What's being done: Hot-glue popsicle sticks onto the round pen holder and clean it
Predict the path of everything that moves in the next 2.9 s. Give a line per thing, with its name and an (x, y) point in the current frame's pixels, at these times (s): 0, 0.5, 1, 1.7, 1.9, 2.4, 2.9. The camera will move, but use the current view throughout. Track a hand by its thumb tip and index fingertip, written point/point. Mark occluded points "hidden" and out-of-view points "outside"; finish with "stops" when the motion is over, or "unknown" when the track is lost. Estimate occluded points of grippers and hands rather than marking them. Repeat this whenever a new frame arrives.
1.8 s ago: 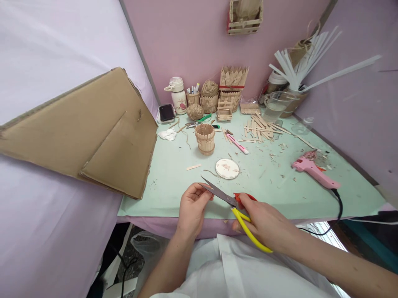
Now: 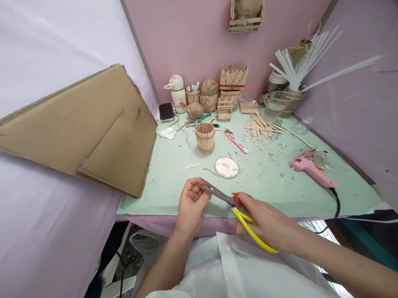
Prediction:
scissors with yellow and red handles: (235, 204) (237, 203) (236, 204) (238, 206) (240, 207) (242, 204) (243, 204)
small popsicle stick piece: (207, 189) (210, 186) (212, 188) (215, 190) (216, 192) stops
left hand: (211, 191)/(203, 185) (210, 188)/(208, 186) (212, 188)/(214, 191) (215, 190)/(215, 192) (216, 190)/(216, 191) (217, 193)/(216, 192) (218, 195)/(215, 193)
right hand: (239, 222)/(242, 213) (238, 218)/(246, 215) (238, 223)/(242, 212) (238, 218)/(245, 217) (239, 217)/(246, 218) (246, 218)/(249, 208) (243, 219)/(250, 210)

